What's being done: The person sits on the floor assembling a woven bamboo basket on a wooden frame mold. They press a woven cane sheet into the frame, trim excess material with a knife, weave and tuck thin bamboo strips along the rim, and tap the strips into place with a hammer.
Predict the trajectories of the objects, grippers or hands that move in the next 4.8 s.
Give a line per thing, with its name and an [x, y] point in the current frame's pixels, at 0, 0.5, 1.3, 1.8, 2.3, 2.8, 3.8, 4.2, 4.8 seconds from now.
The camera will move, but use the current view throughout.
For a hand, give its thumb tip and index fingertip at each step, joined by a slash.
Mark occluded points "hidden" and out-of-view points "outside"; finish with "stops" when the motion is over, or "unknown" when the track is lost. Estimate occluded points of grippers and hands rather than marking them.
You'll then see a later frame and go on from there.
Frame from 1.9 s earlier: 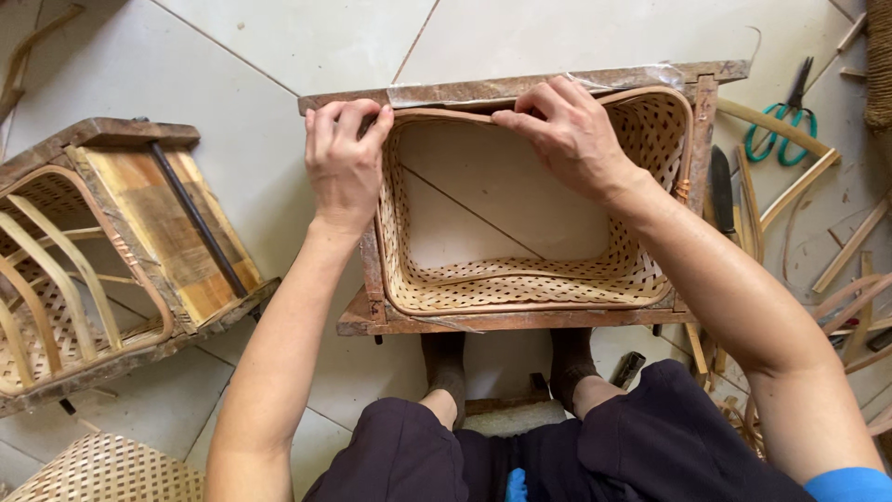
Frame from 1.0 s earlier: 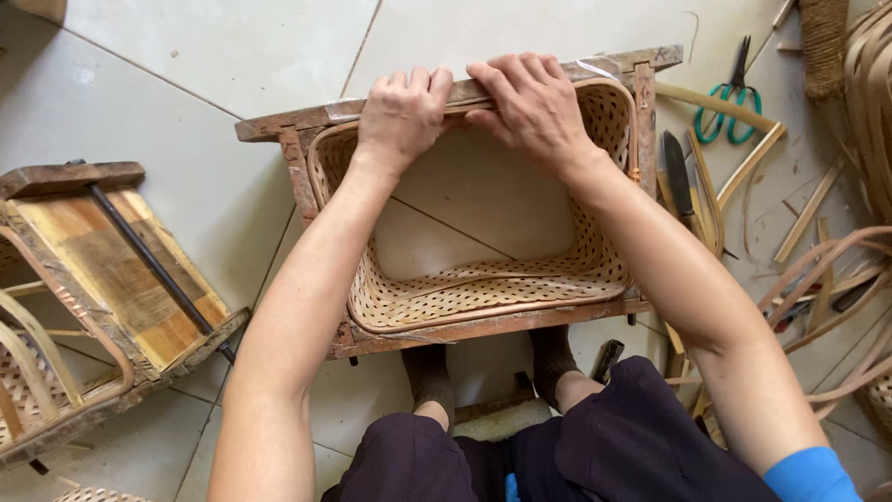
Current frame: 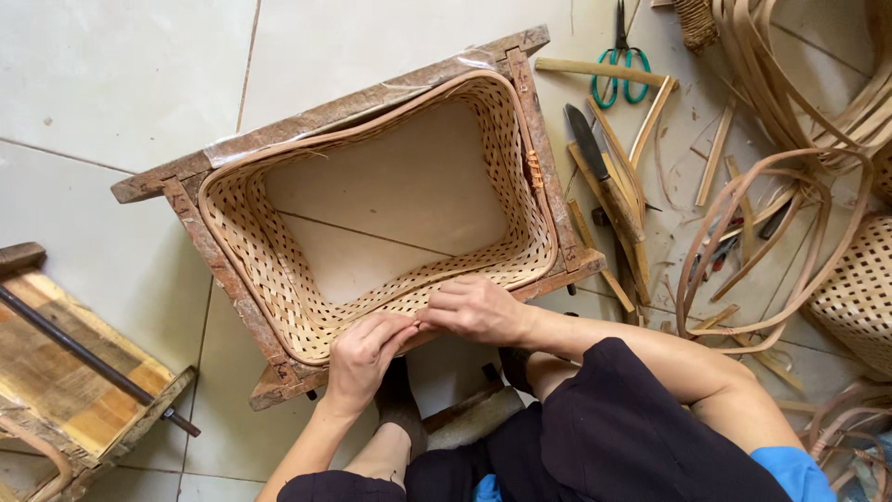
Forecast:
bent bamboo rim hoop: hidden hidden hidden [467, 159] [428, 167] [411, 164] [369, 169] [379, 196] [377, 195]
left hand: [411, 330]/[406, 321] [404, 360]/[407, 323] [421, 341]/[408, 303] [347, 326]/[346, 305] [336, 326]/[331, 317] [359, 343]/[329, 312] [360, 358]/[332, 334] [359, 359]/[332, 336] [358, 352]/[326, 339]
right hand: [429, 330]/[423, 315] [467, 293]/[459, 286] [783, 97]/[782, 89] [489, 302]/[429, 286] [444, 308]/[404, 299] [438, 290]/[401, 284] [511, 77]/[522, 69] [534, 134]/[545, 119] [558, 271]/[533, 241]

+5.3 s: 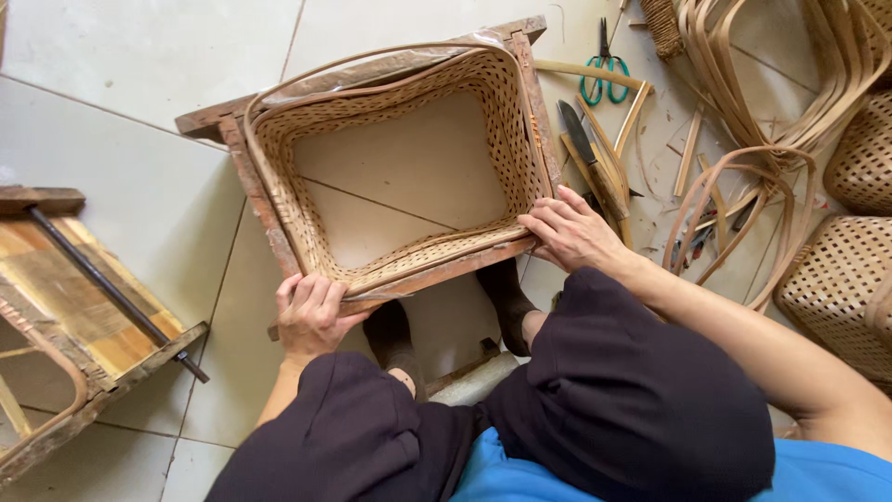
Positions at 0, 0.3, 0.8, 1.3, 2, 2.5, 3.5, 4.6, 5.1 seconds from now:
bent bamboo rim hoop: [397, 165] [402, 162] [410, 174] [411, 183] [417, 182] [417, 184] [422, 193] [424, 194] [407, 198]
left hand: [368, 309]/[343, 289] [373, 301]/[349, 279] [381, 307]/[353, 286] [381, 325]/[355, 304] [385, 319]/[357, 307] [384, 325]/[357, 309] [294, 207]/[262, 205] [280, 173]/[232, 151] [342, 154]/[332, 150]
right hand: [537, 247]/[526, 220] [541, 234]/[531, 215] [527, 252]/[541, 231] [532, 279]/[520, 262] [294, 226]/[313, 215] [365, 92]/[359, 76] [399, 158]/[403, 157] [397, 168]/[398, 165] [405, 167]/[390, 157]

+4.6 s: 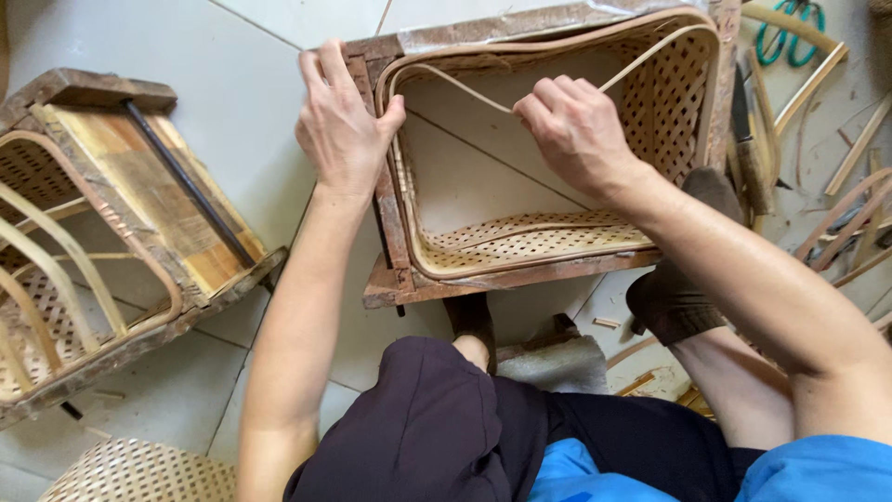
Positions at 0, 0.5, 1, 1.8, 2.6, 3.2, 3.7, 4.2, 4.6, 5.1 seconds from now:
bent bamboo rim hoop: [551, 153] [530, 156] [519, 160] [511, 160] [518, 155] [519, 163] [519, 163] [534, 163] stops
left hand: [387, 102]/[341, 69] [465, 91]/[455, 84] [534, 124]/[527, 125] [539, 104]/[526, 97] [529, 103]/[517, 103] [525, 127]/[508, 125] [553, 112]/[527, 8] [559, 100]/[527, 15] [560, 96]/[528, 18] [554, 89]/[526, 24]
right hand: [524, 116]/[527, 114] [536, 117]/[522, 102] [694, 145]/[729, 116] [699, 141]/[718, 110] [676, 251]/[665, 226] [692, 70]/[702, 27] [602, 157]/[608, 128] [484, 281]/[495, 261] [481, 272]/[493, 256] [478, 262]/[482, 240]

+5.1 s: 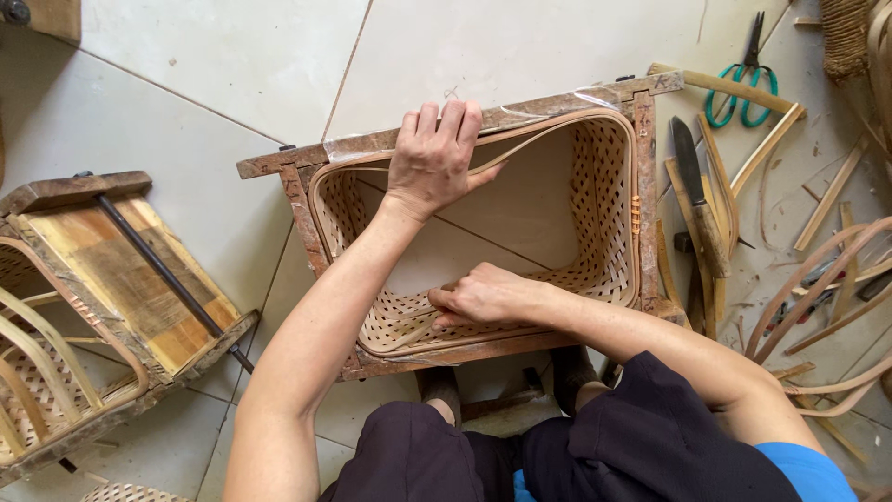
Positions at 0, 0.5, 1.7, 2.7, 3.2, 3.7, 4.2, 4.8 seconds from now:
wooden frame mold with woven basket: [477, 230] [477, 230] [477, 230] [477, 230] [443, 209] [402, 125] [454, 197] [453, 200]
bent bamboo rim hoop: [479, 233] [481, 232] [494, 222] [454, 226] [433, 205] [397, 123] [461, 194] [458, 202]
wooden-handled knife: [698, 198] [698, 198] [698, 198] [698, 198] [698, 198] [694, 174] [720, 42] outside
left hand: [502, 160]/[465, 107] [503, 160]/[465, 102] [351, 286]/[319, 229] [516, 357]/[515, 292] [467, 341]/[488, 279] [532, 304]/[514, 240] [511, 367]/[512, 317] [349, 184]/[333, 128]
right hand: [437, 327]/[444, 302] [437, 313]/[444, 293] [371, 254]/[373, 232] [638, 300]/[615, 291] [696, 239]/[676, 222] [671, 162]/[691, 134] [686, 61]/[681, 49] [389, 75]/[369, 65]

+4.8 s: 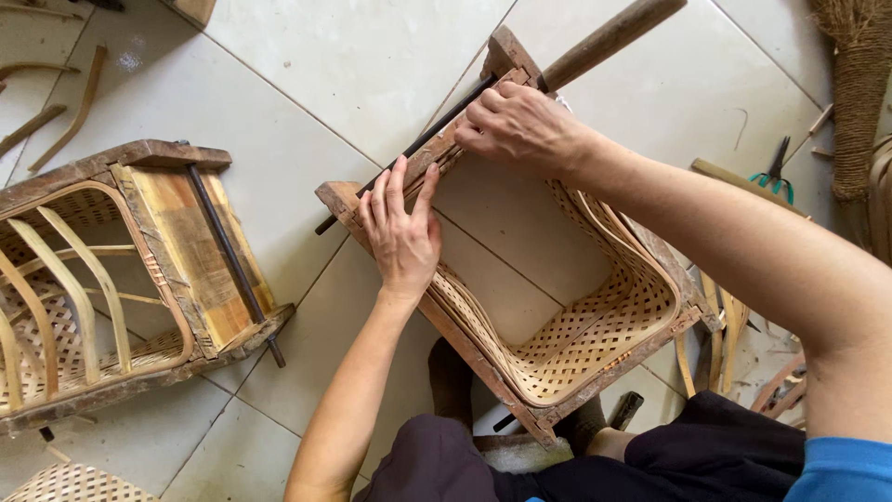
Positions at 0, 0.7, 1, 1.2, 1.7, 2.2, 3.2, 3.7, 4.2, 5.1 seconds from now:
wooden frame mold with woven basket: [523, 251] [523, 251] [523, 251] [523, 251] [523, 251] [523, 251] [523, 251] [523, 251] [512, 248] [528, 197]
bent bamboo rim hoop: [527, 254] [527, 254] [527, 254] [527, 254] [527, 254] [527, 254] [527, 254] [527, 254] [513, 246] [513, 194]
wooden-handled knife: [557, 75] [497, 65] [491, 65] [523, 66] [507, 57] [498, 54] [456, 70] [710, 61] [706, 381] [701, 386]
left hand: [426, 214]/[432, 165] [429, 215]/[422, 173] [427, 219]/[422, 176] [426, 224]/[423, 176] [426, 223]/[424, 177] [404, 214]/[401, 193] [400, 210]/[393, 198] [377, 204]/[366, 180] [458, 378]/[497, 323] [499, 326]/[521, 272]
right hand: [484, 131]/[471, 120] [447, 150]/[468, 128] [452, 142]/[470, 126] [477, 119]/[488, 112] [472, 136]/[504, 105] [471, 128]/[497, 101] [428, 167]/[446, 146] [681, 72]/[679, 89] [707, 321]/[715, 301] [651, 235]/[633, 250]

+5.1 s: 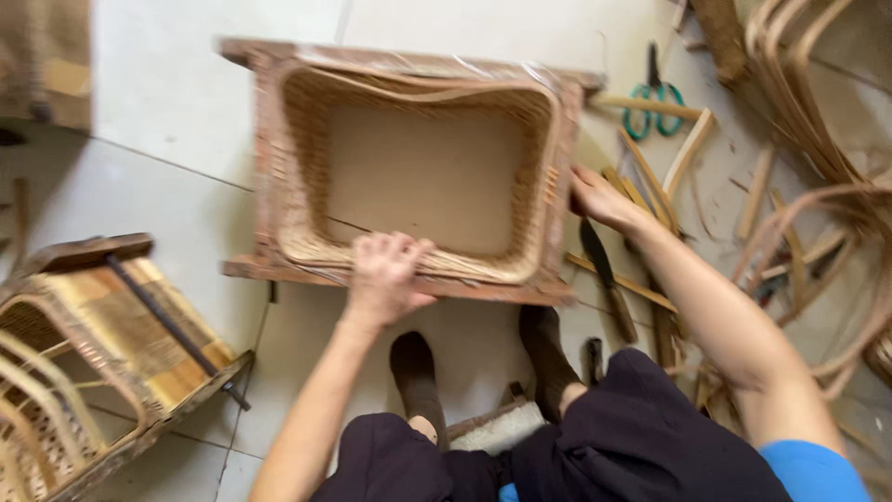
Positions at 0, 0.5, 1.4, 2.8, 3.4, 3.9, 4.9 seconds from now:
wooden frame mold with woven basket: [415, 173] [448, 198] [437, 198] stops
bent bamboo rim hoop: [417, 176] [463, 201] [462, 200] [463, 204] [459, 206] [449, 219] [445, 216]
left hand: [432, 303]/[430, 245] [454, 298]/[463, 261] [457, 295]/[463, 266] [467, 321]/[457, 285] [470, 333]/[458, 296] [499, 160]/[463, 105] [469, 207]/[451, 146]
right hand: [564, 171]/[556, 192] [438, 190]/[432, 179] [317, 205]/[347, 209] [325, 213]/[349, 218] [319, 217]/[339, 222] [302, 229]/[327, 224] [512, 251]/[497, 233]

